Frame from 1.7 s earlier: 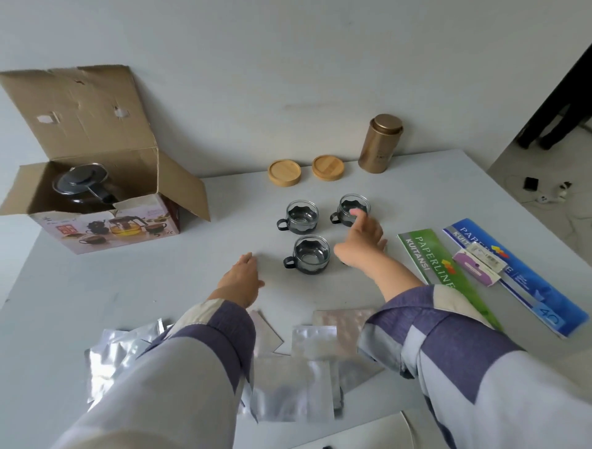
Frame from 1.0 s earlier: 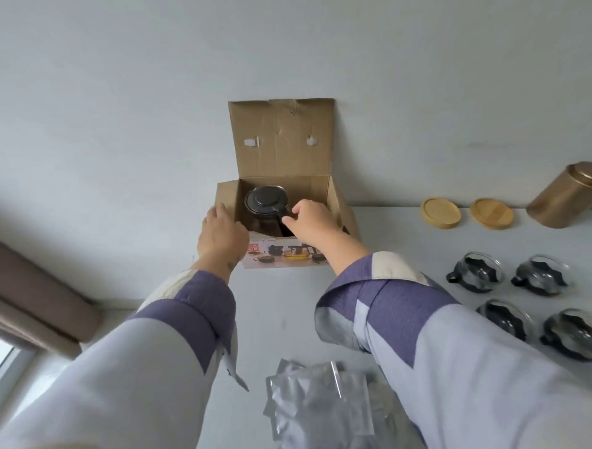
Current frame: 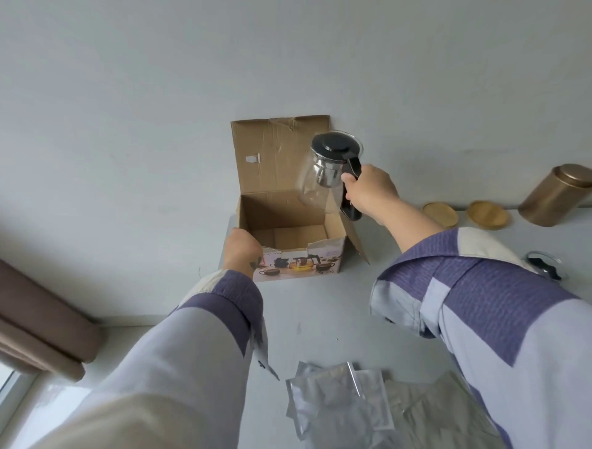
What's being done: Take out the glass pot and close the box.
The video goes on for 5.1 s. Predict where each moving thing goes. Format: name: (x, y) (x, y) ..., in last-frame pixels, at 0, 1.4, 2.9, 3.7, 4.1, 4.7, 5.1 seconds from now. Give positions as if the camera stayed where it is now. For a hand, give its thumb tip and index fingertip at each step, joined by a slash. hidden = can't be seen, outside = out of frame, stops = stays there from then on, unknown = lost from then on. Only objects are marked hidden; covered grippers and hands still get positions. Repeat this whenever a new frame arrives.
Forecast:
red cardboard box: (291, 236) (280, 242) (285, 244) stops
glass teapot with black handle: (331, 171) (379, 222) stops
left hand: (247, 248)/(242, 240) (229, 258)/(222, 246) (238, 243)/(233, 219) (255, 247)/(222, 220) (238, 249)/(236, 231) (238, 243)/(239, 234) (239, 242)/(239, 246)
right hand: (346, 171)/(351, 181) (344, 272)/(351, 254) (323, 205)/(326, 197) (343, 229)/(328, 200) (337, 241)/(326, 226) (337, 242)/(324, 230) (336, 242)/(330, 235)

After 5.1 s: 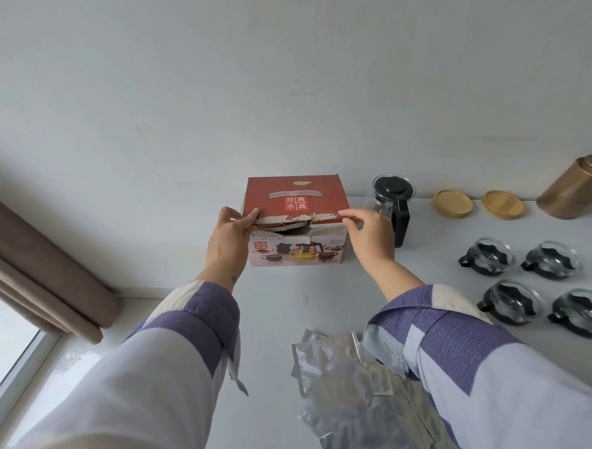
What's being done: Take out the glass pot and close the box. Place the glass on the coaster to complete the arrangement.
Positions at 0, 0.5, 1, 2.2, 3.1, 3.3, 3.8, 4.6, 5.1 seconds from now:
red cardboard box: (296, 220) (295, 220) (296, 220) (291, 207) (285, 191) stops
round bamboo coaster: (453, 202) (453, 202) (453, 202) (453, 202) (453, 202) (453, 202) (453, 202) (455, 200) (456, 228)
left hand: (254, 212)/(253, 216) (253, 227)/(266, 206) (253, 230)/(265, 206) (245, 220)/(257, 191) (308, 193)/(320, 173) (384, 209)/(396, 194) (459, 299)/(433, 243) (450, 294)/(429, 242) (450, 294)/(429, 242)
right hand: (347, 218)/(342, 210) (311, 254)/(311, 234) (306, 238)/(305, 234) (314, 219)/(316, 196) (382, 203)/(359, 186) (450, 210)/(427, 196) (483, 225)/(483, 212) (452, 201)/(472, 196) (457, 233)/(474, 221)

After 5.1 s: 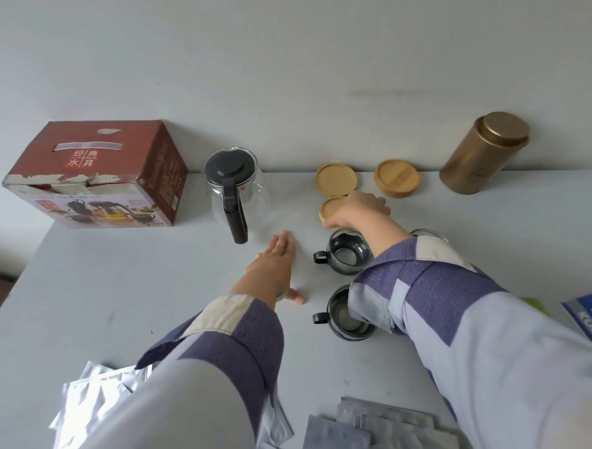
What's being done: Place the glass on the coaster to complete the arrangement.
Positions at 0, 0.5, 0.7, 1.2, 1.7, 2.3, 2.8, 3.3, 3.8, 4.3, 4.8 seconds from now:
round bamboo coaster: (335, 211) (341, 216) (342, 222) stops
glass cup with black handle: (349, 313) (349, 313) (349, 313) (353, 314) (363, 265) (343, 170) (338, 171) stops
glass cup with black handle: (348, 251) (348, 251) (348, 251) (348, 251) (348, 251) (348, 251) (348, 251) (349, 250) (349, 250) (351, 210) (347, 208)
left hand: (300, 299)/(290, 233) (300, 301)/(290, 235) (301, 301)/(289, 234) (301, 303)/(290, 236) (298, 266)/(289, 236) stops
right hand: (323, 221)/(353, 203) (350, 213)/(355, 212) (345, 256)/(366, 227) (326, 327)/(375, 291) (337, 281)/(376, 247) (323, 181)/(355, 162) (319, 182)/(366, 155) (327, 254)/(371, 218) (327, 263)/(367, 242) (330, 221)/(367, 202) (321, 228)/(373, 198)

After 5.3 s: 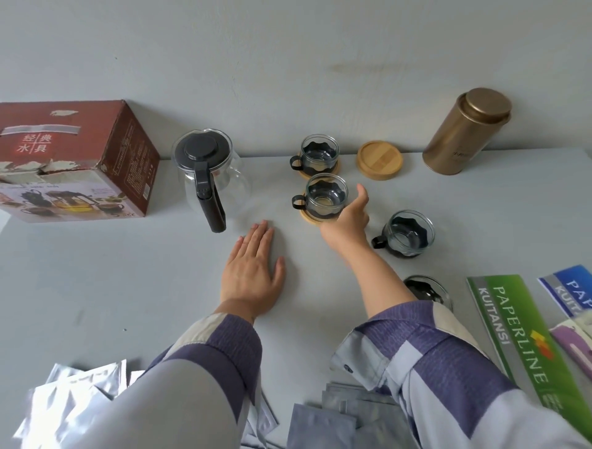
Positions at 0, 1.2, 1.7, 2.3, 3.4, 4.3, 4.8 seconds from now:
round bamboo coaster: (379, 158) (380, 158) (383, 195) (391, 200) stops
glass cup with black handle: (426, 293) (426, 293) (426, 293) (426, 293) (435, 312) (388, 156) (383, 149)
left hand: (281, 256)/(269, 224) (313, 253)/(296, 220) (312, 255)/(296, 222) (312, 254)/(297, 223) (316, 255)/(300, 230) (367, 272)/(351, 243) (369, 272)/(351, 244)
right hand: (324, 220)/(357, 185) (366, 168)/(385, 157) (370, 208)/(395, 192) (402, 207)/(413, 197) (400, 324)/(428, 288) (369, 171)/(392, 150) (380, 171)/(415, 141)

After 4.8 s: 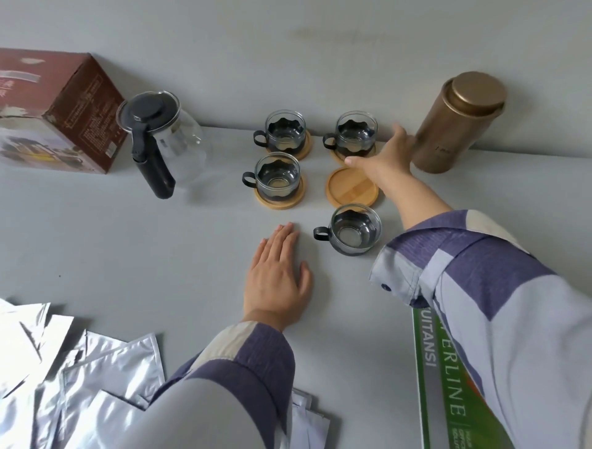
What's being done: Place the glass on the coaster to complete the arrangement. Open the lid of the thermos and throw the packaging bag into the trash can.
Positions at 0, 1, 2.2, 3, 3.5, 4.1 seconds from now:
glass cup with black handle: (354, 229) (353, 228) (354, 179) stops
bronze thermos lid: (477, 92) (477, 92) (477, 92) (471, 89) (464, 109) (506, 90)
left hand: (304, 262)/(295, 230) (304, 263)/(294, 229) (305, 262)/(295, 228) (451, 157)/(431, 121) (485, 155)/(442, 117) (476, 160)/(437, 116)
right hand: (346, 157)/(395, 129) (330, 240)/(373, 219) (326, 196)/(384, 168) (458, 93)/(477, 70) (453, 116)/(464, 85) (506, 74)/(500, 68)

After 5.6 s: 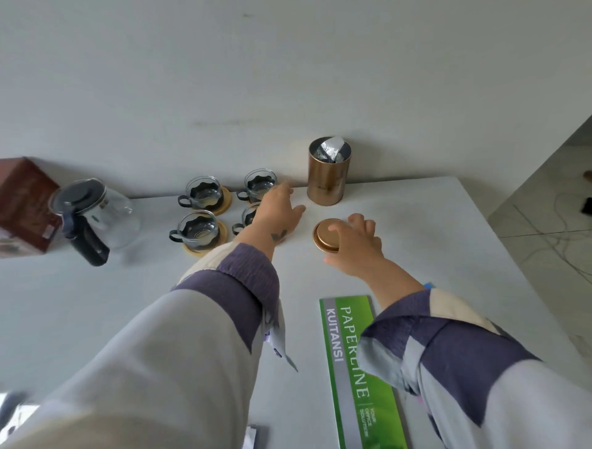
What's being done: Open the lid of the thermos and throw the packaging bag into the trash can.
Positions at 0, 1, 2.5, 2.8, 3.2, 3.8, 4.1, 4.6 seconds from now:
bunch of silver foil bags: (18, 417) outside outside outside outside outside outside outside
left hand: (303, 205)/(290, 183) outside/(98, 448) outside outside outside outside outside outside
right hand: (327, 256)/(330, 229) outside/(197, 409) outside outside outside/(19, 441) outside outside outside

